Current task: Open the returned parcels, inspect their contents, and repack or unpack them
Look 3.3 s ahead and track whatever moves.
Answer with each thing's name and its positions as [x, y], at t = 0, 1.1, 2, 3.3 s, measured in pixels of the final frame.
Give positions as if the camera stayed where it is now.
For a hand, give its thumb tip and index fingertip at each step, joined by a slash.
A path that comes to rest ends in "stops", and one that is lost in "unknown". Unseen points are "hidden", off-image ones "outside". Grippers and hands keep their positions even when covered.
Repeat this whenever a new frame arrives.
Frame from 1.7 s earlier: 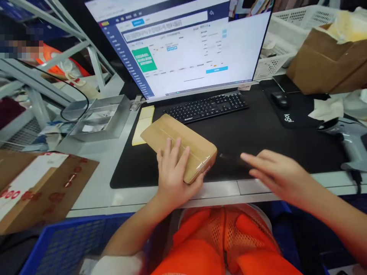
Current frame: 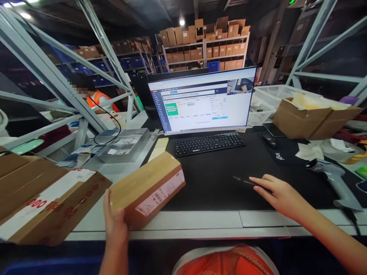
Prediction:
small brown cardboard box: [147, 189] [191, 189] [194, 184] [204, 175]
black utility knife: [247, 182] [224, 225] [244, 172] [271, 154]
left hand: [124, 205]/[107, 189] [204, 223]/[197, 204] [178, 188]/[168, 172] [199, 180]/[200, 174]
right hand: [257, 187]/[250, 178] [237, 232]/[228, 217] [239, 179]/[233, 177] [276, 164]/[273, 161]

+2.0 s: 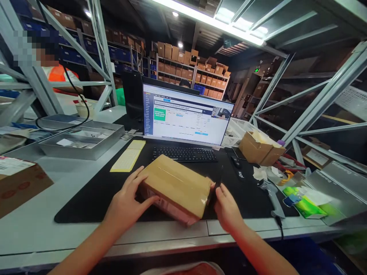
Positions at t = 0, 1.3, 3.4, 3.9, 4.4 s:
small brown cardboard box: [175, 188] [185, 180] [185, 180] [188, 179] [192, 178]
black utility knife: [218, 180] [235, 171] hidden hidden hidden
white bottle with black cap: hidden hidden [185, 180] [180, 186] [175, 185]
frosted plastic bag: hidden hidden [183, 181] [178, 187] [173, 186]
left hand: [156, 192]/[149, 174] [180, 185]/[181, 180] [146, 184]/[145, 176] unknown
right hand: [216, 184]/[210, 184] [240, 179]/[237, 176] [222, 180]/[213, 175] [190, 193]/[184, 176] [180, 194]/[174, 177]

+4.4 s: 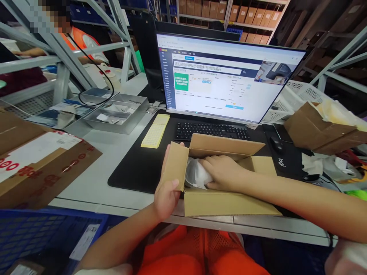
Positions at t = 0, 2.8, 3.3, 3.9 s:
small brown cardboard box: [222, 177] hidden [200, 159] [214, 156]
white bottle with black cap: [200, 173] [328, 122] [310, 129] [291, 135]
frosted plastic bag: [197, 173] [337, 119] [314, 127] [292, 135]
right hand: [206, 183]/[198, 164] outside unknown

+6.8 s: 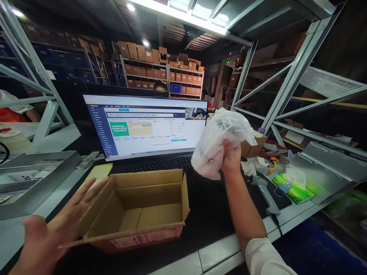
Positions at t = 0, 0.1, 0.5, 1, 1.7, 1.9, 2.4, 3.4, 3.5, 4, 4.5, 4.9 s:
white bottle with black cap: [218, 145] [219, 150] [220, 165] [232, 177] [232, 177] [232, 177] [232, 177] [226, 190] [222, 191] [230, 186] [234, 149] [219, 142]
frosted plastic bag: [221, 141] [221, 145] [213, 164] [217, 182] [222, 184] [222, 182] [225, 182] [221, 205] [220, 204] [227, 193] [233, 150] [215, 143]
left hand: [76, 216]/[95, 179] [63, 192]/[82, 169] [209, 145]/[212, 136] [223, 166]/[221, 167] [209, 162]/[204, 163] [216, 166]/[216, 164] [223, 165]/[219, 168] [216, 198]/[212, 192] [217, 200]/[214, 185] [236, 199]/[235, 173] [211, 156]/[209, 144] [185, 138]/[185, 141]
right hand: [226, 140]/[226, 130] [220, 144]/[219, 133] [211, 162]/[205, 143] [240, 167]/[237, 169] [250, 173]/[248, 177] [248, 171]/[245, 175] [250, 171]/[244, 168] [234, 203]/[230, 188] [232, 209]/[227, 186] [236, 188]/[234, 184] unknown

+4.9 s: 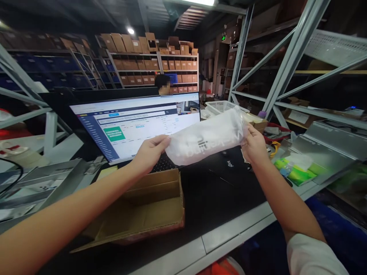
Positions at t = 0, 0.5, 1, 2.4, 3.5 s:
small brown cardboard box: [140, 210] [140, 210] [140, 210] [140, 210] [153, 205]
white bottle with black cap: [209, 137] [220, 140] [240, 121] [208, 192] [208, 192]
frosted plastic bag: [206, 138] [193, 151] [220, 132] [206, 210] [206, 210]
left hand: [172, 139]/[175, 140] [158, 157]/[160, 155] [208, 151]/[206, 107] outside/[47, 249] [109, 236]/[103, 225]
right hand: [242, 127]/[239, 130] [265, 125]/[258, 123] [303, 90]/[287, 92] [213, 146]/[216, 151] [218, 152]/[221, 145]

